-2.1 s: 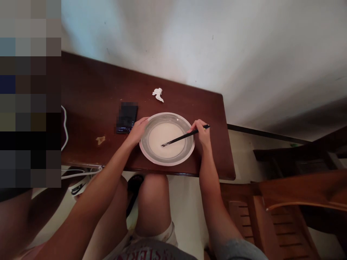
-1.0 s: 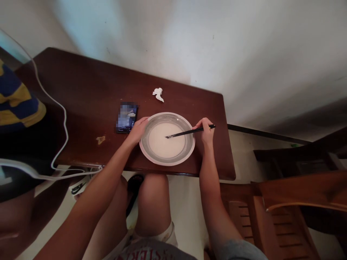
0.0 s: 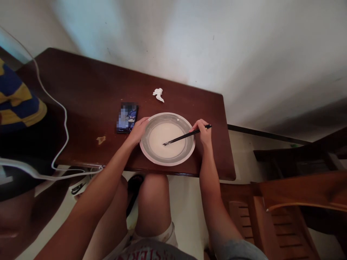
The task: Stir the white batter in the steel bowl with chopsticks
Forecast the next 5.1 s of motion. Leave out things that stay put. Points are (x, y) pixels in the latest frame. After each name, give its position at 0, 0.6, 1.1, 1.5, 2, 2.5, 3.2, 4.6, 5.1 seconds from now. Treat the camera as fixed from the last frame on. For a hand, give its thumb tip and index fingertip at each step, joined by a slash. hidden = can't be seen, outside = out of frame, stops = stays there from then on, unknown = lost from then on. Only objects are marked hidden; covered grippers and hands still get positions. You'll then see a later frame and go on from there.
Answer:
right hand: (198, 120)/(194, 129) (196, 120)/(192, 128) (202, 119)/(197, 127) (204, 118)/(198, 127) (201, 119)/(196, 128) (195, 121)/(192, 129) (201, 118)/(196, 127) (191, 123)/(190, 128) (199, 119)/(195, 125)

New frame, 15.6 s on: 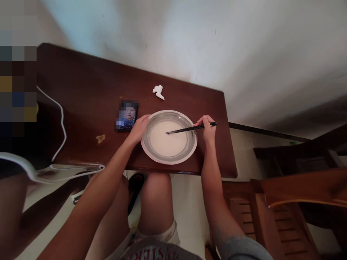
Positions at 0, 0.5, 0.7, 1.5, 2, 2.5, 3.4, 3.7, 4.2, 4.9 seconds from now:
right hand: (203, 115)/(198, 124) (203, 115)/(198, 124) (196, 118)/(192, 126) (196, 118)/(192, 126) (200, 116)/(196, 124) stops

